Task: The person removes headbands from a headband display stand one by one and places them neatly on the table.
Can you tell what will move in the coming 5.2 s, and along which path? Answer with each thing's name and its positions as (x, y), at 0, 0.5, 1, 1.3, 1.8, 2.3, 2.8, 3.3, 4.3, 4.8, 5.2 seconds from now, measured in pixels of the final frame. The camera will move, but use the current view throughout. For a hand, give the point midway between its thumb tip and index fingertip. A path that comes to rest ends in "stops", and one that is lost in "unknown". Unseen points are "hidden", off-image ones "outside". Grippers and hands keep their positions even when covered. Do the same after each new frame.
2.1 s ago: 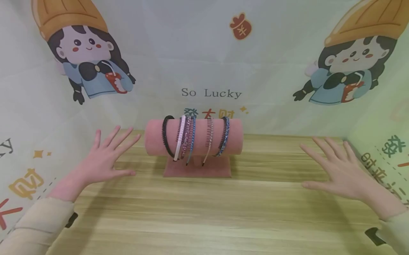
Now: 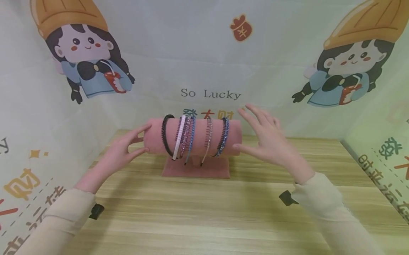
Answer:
black headband with blue beads: (226, 135) (226, 135) (226, 135) (226, 135) (225, 133) (229, 131) (227, 131) (230, 130) (233, 130) (239, 130) (244, 129)
right hand: (229, 127) (218, 121) (216, 121) (216, 124) (215, 128) (218, 127) (218, 128) (221, 128) (224, 128) (228, 129) (234, 130)

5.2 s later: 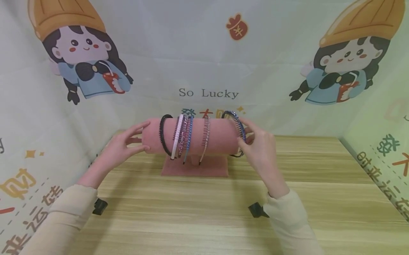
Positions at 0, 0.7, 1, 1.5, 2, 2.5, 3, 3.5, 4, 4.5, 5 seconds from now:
black headband with blue beads: (240, 126) (254, 124) (261, 120) (278, 115) (284, 114) (279, 119) (274, 124) (268, 125) (262, 133) (259, 136) (258, 142)
right hand: (232, 128) (246, 128) (252, 126) (269, 121) (276, 119) (272, 123) (266, 127) (260, 126) (254, 133) (252, 138) (250, 141)

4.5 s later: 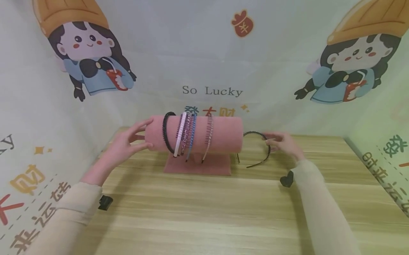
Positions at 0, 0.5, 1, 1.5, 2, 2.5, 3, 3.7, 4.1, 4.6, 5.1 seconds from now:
black headband with blue beads: (262, 135) (262, 141) (260, 141) (259, 143) stops
right hand: (255, 137) (253, 140) (252, 143) (252, 143) (251, 146) (250, 148) (251, 148) (253, 141) (249, 128) (238, 108) (217, 103)

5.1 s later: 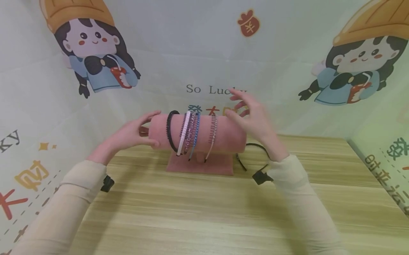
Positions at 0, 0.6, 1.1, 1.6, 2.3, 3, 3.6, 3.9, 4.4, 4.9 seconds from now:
thin pale pink rhinestone headband: (213, 129) (213, 129) (213, 125) (214, 125) (222, 125) (225, 124) (230, 125) (233, 123) (238, 121) (242, 120)
right hand: (221, 103) (208, 110) (207, 117) (204, 122) (212, 123) (213, 120) (220, 125) (225, 123) (231, 121) (234, 121)

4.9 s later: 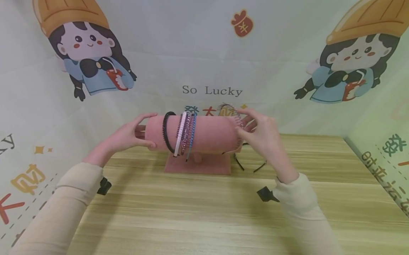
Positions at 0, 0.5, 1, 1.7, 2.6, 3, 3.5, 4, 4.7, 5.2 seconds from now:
thin pale pink rhinestone headband: (238, 120) (243, 116) (252, 109) (259, 102) (267, 97) (267, 96) (267, 98) (270, 96) (273, 96) (277, 103)
right hand: (230, 120) (235, 118) (243, 112) (251, 107) (258, 103) (257, 102) (258, 103) (263, 102) (268, 102) (272, 106)

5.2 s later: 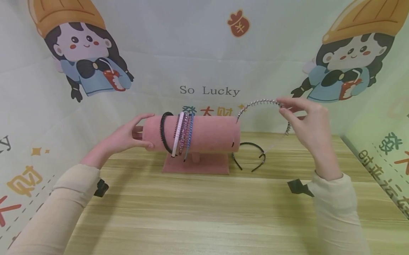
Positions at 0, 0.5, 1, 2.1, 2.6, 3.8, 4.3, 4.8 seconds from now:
thin pale pink rhinestone headband: (274, 102) (279, 108) (281, 120) (290, 133) (286, 136) (283, 145) stops
right hand: (269, 105) (273, 111) (274, 121) (282, 133) (279, 136) (275, 143) stops

